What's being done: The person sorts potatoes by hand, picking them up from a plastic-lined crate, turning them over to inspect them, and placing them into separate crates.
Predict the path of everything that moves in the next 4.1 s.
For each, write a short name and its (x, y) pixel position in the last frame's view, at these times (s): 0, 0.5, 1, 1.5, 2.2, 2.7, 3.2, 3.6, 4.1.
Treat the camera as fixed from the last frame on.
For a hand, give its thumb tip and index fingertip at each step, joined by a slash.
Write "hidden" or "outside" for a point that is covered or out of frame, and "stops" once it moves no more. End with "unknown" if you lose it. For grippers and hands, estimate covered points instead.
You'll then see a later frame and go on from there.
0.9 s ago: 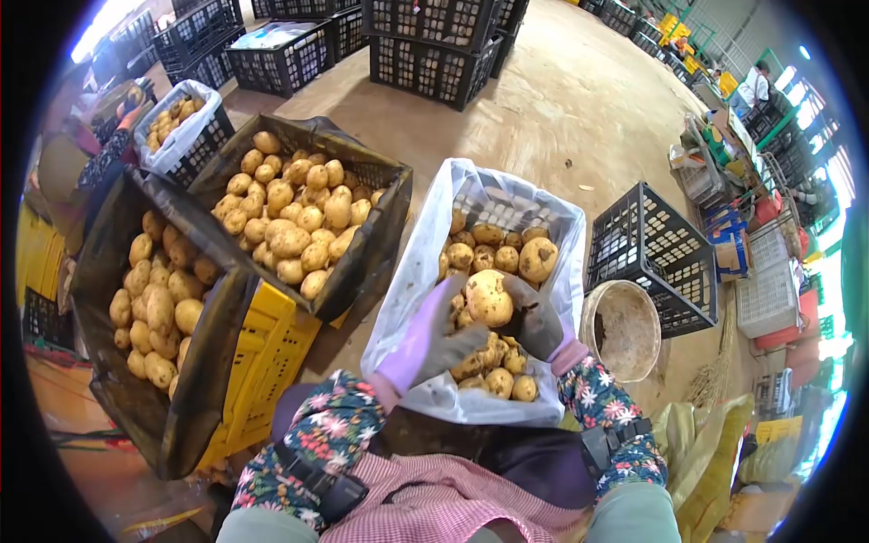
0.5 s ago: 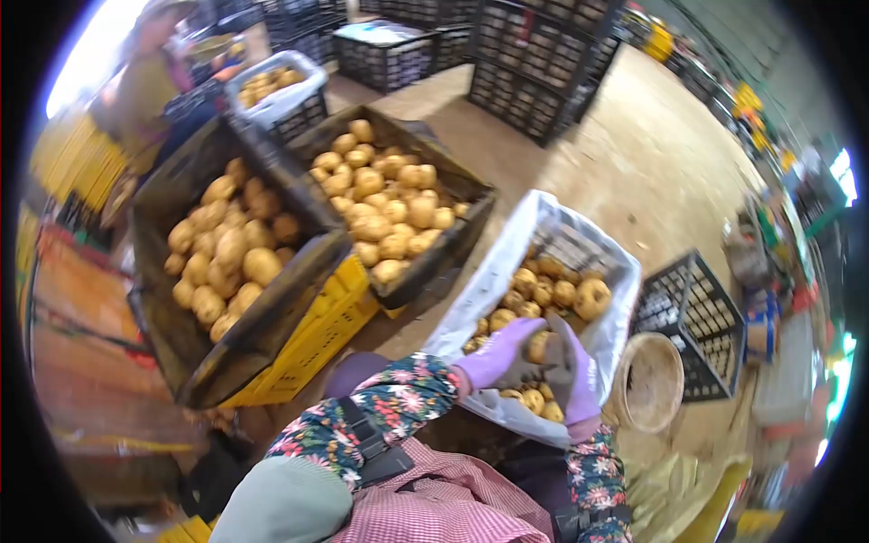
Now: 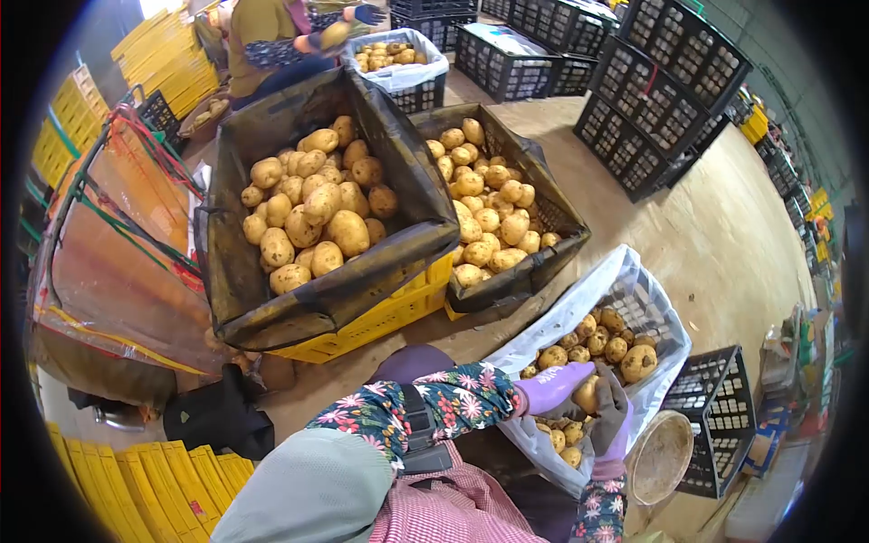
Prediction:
large pale yellow potato: (587, 394) (589, 343) (621, 360) (616, 386) (625, 387) (625, 385) (631, 386) (626, 375) (537, 221)
left hand: (588, 376)/(593, 371) (586, 358)/(584, 317) (586, 370)/(623, 335) (586, 409)/(604, 344) (593, 406)/(606, 339) (591, 405)/(610, 338) (591, 398)/(623, 337) (610, 383)/(617, 346) (532, 227)/(534, 215)
right hand: (605, 381)/(597, 369) (631, 379)/(621, 366) (636, 364)/(613, 349) (618, 394)/(614, 367) (633, 399)/(624, 367) (632, 402)/(627, 371) (630, 403)/(628, 368) (624, 394)/(630, 366) (600, 384)/(602, 376)

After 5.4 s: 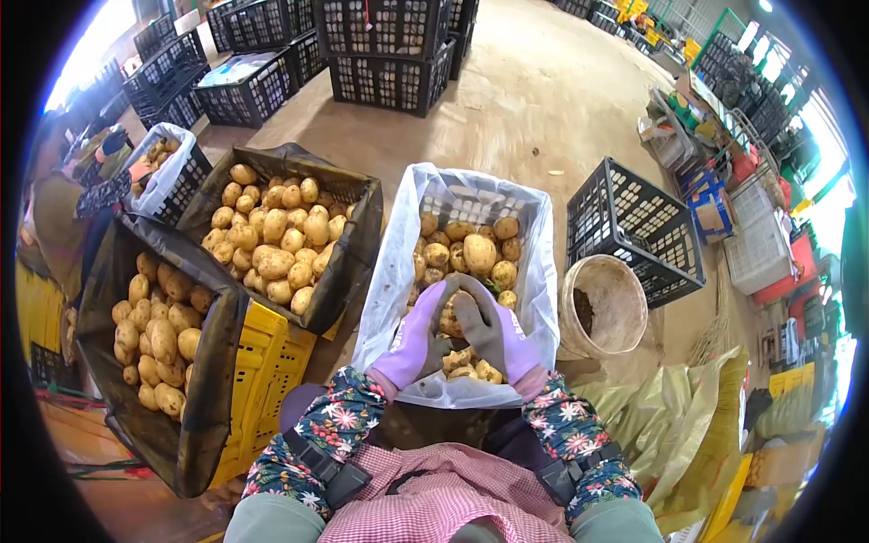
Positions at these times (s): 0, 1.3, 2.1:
round dirt-speckled potato: (452, 316) (460, 317) (424, 294)
left hand: (461, 347)/(449, 281) (477, 349)/(462, 286) (408, 293)/(422, 284)
right hand: (470, 297)/(464, 283) (491, 293)/(464, 292) (472, 305)/(471, 293)

